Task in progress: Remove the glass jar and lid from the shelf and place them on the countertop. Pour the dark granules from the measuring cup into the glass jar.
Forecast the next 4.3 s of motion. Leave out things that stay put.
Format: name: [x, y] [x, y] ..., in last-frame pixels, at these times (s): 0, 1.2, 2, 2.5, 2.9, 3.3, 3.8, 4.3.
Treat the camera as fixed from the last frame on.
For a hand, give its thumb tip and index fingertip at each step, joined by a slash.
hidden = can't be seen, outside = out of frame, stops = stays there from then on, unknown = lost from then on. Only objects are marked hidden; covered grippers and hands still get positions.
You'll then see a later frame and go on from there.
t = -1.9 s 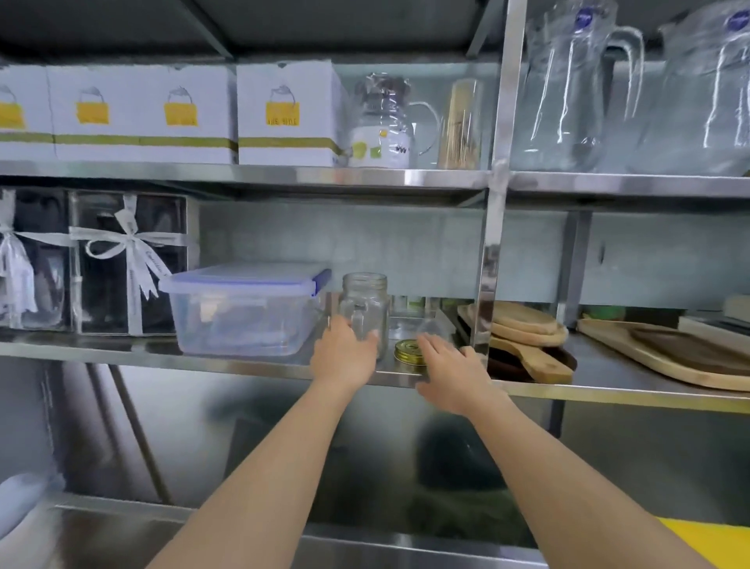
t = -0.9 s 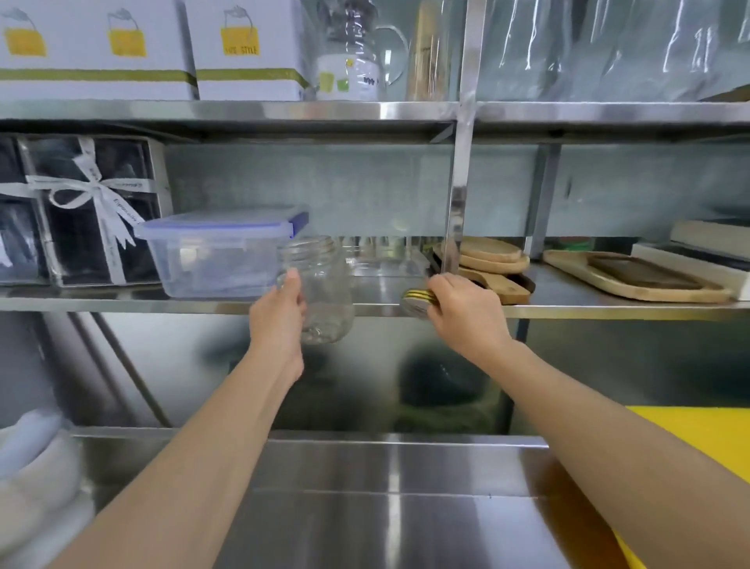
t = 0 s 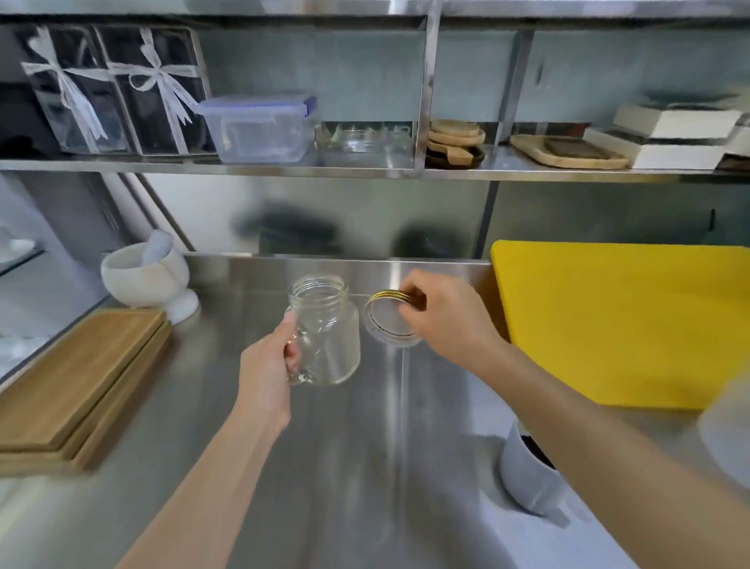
glass jar with handle: [325, 331] [364, 471] stops
gold metal jar lid: [393, 318] [432, 540] stops
translucent plastic measuring cup: [537, 467] [537, 467] [537, 467] [553, 460] [531, 427] [517, 453] [463, 413] [407, 390]
left hand: [297, 312]/[289, 341] [327, 451]/[327, 495] [317, 451]/[306, 502] [321, 450]/[316, 492] [320, 450]/[312, 493] [320, 449]/[313, 499] [321, 449]/[310, 499] [322, 450]/[307, 497]
right hand: [398, 297]/[401, 299] [446, 514]/[452, 520] [601, 451]/[611, 441] [594, 456]/[594, 492] [578, 439]/[564, 444] [552, 414]/[556, 438] [491, 372]/[477, 372] [399, 355]/[397, 348]

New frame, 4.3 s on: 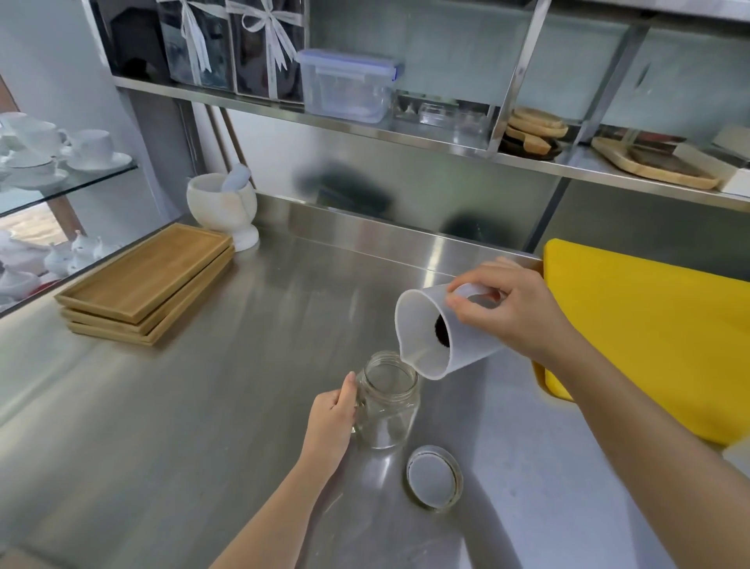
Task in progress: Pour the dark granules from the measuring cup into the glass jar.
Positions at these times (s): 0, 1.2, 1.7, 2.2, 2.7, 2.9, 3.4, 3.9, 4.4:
translucent plastic measuring cup: [448, 330] [426, 327] [420, 328] [417, 328] [411, 324] [413, 324] [417, 311] stops
right hand: [448, 297]/[446, 292] [415, 322]/[418, 306] [410, 322]/[414, 307] [406, 323]/[407, 307] [399, 326]/[406, 309] [403, 327]/[408, 310] [407, 317]/[411, 300] stops

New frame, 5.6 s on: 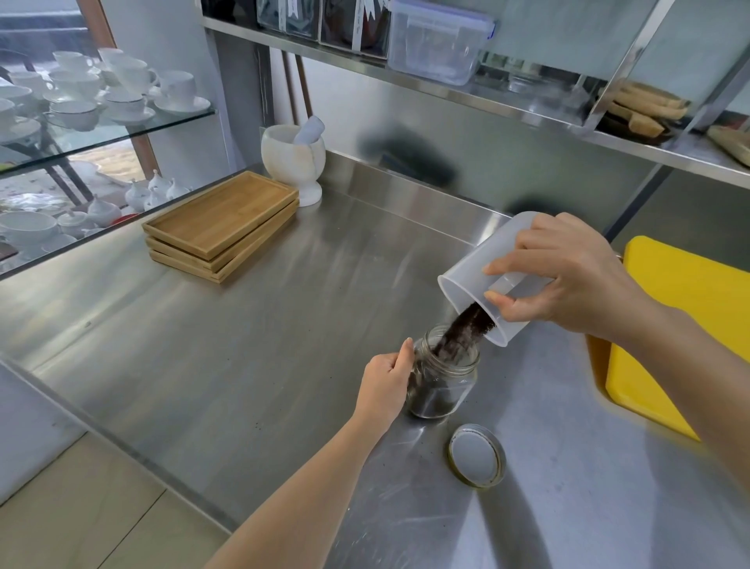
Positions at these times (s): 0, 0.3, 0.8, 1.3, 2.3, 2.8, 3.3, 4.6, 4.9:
translucent plastic measuring cup: [496, 278] [497, 278] [498, 276] [496, 277] [489, 285] [476, 290] [483, 305] [554, 399] [564, 397]
right hand: [484, 290]/[491, 272] [486, 292]/[492, 273] [485, 294]/[493, 276] [488, 305]/[493, 281] [481, 319]/[486, 304] [469, 324]/[474, 313] [475, 340]/[479, 316] [603, 413]/[591, 411] [614, 380]/[620, 361]

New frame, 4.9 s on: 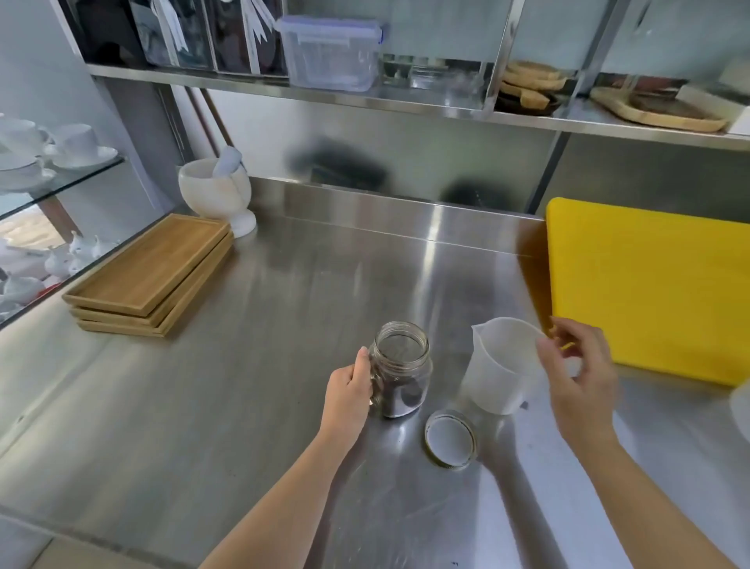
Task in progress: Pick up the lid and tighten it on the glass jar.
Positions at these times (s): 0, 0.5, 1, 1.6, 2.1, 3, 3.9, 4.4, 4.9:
glass jar with handle: [401, 370] [401, 371] [395, 388] [414, 346] [417, 360] [406, 376] [348, 361] [353, 357] [367, 368]
left hand: [367, 351]/[351, 388] [366, 350]/[354, 389] [366, 358]/[344, 382] [231, 276]/[233, 263] [273, 293]/[257, 271] [370, 325]/[357, 364] [305, 345]/[297, 373] [313, 348]/[305, 373] [330, 357]/[321, 375]
right hand: [545, 337]/[548, 319] [391, 401]/[411, 334] [390, 424]/[393, 351] [396, 392]/[424, 320] [398, 406]/[429, 336] [379, 424]/[409, 343] [390, 354]/[413, 296] [384, 379]/[410, 293] [375, 407]/[381, 332]

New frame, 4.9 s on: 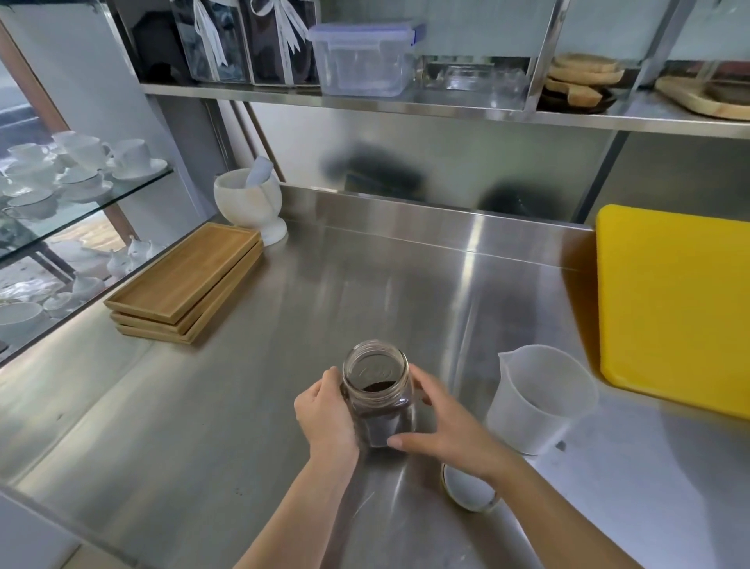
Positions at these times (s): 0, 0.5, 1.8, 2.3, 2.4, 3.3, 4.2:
glass jar with handle: [379, 394] [388, 414] stops
gold metal jar lid: [470, 486] [462, 481] [389, 384] stops
left hand: [342, 378]/[330, 398] [348, 387]/[341, 415] [347, 376]/[362, 407] [349, 372]/[361, 403] [347, 372]/[362, 411] [347, 373]/[361, 409] [348, 373]/[364, 415]
right hand: [383, 439]/[396, 356] [467, 526]/[429, 437] [367, 412]/[398, 378] [376, 423]/[390, 374] [364, 421]/[391, 372] [357, 421]/[369, 338] [362, 409]/[367, 357]

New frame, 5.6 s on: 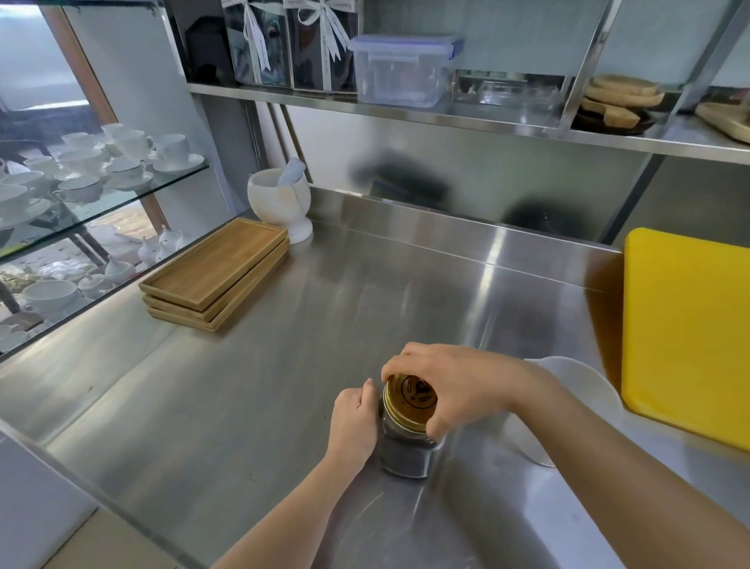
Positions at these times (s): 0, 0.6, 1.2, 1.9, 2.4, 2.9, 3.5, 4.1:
right hand: [419, 434]/[381, 378] [417, 435]/[376, 379] [382, 424]/[409, 381] [426, 434]/[368, 395] [424, 437]/[369, 393] [382, 432]/[408, 379] [428, 432]/[378, 388] [380, 429]/[400, 371]

